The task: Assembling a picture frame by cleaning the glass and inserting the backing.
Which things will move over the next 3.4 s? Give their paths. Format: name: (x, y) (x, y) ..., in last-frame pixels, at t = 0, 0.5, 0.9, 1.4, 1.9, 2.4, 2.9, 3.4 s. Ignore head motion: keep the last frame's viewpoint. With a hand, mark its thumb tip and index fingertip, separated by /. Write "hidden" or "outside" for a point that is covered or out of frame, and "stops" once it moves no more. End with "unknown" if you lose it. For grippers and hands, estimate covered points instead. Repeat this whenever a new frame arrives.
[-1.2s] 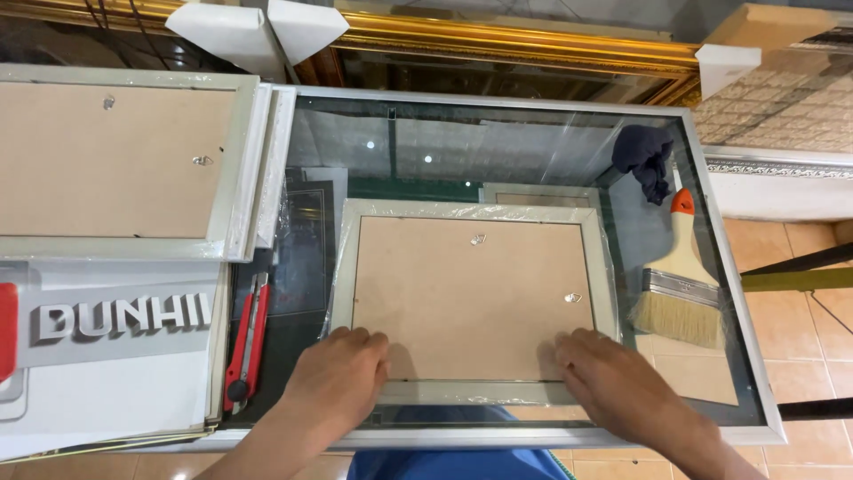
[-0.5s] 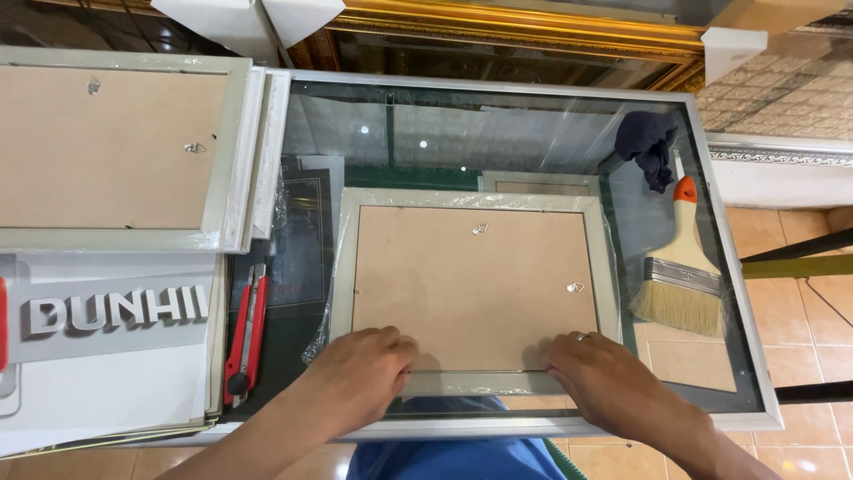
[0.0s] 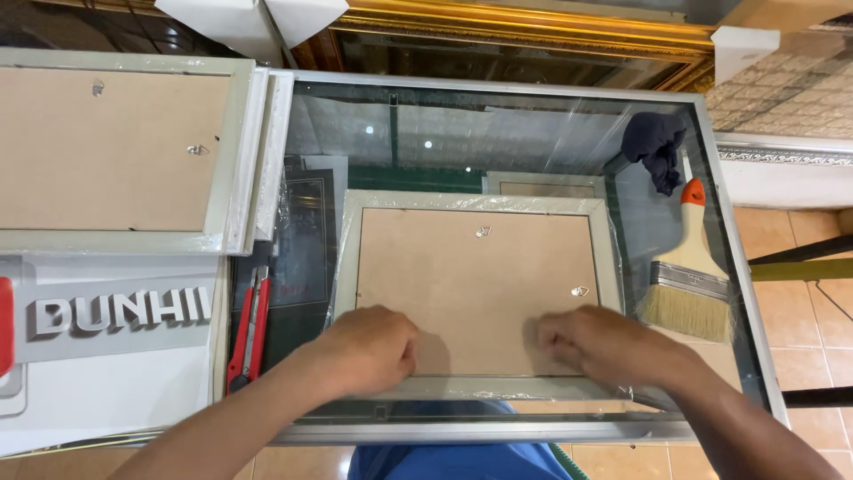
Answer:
white picture frame with tulip print: (478, 293) (478, 295) (479, 294) (480, 296) (532, 148) (501, 350) (484, 357) (617, 271)
left hand: (400, 361)/(392, 373) (386, 208)/(395, 202) (418, 208)/(415, 210) (367, 293)/(335, 288) (352, 187)/(289, 145) (325, 320)/(306, 347) (329, 293)/(305, 321) (445, 168)/(417, 109)
right hand: (551, 350)/(562, 363) (549, 214)/(551, 214) (547, 215)/(549, 212) (588, 297)/(616, 284) (700, 212)/(779, 180) (678, 324)/(688, 349) (694, 358)/(678, 375) (728, 415)/(709, 399)

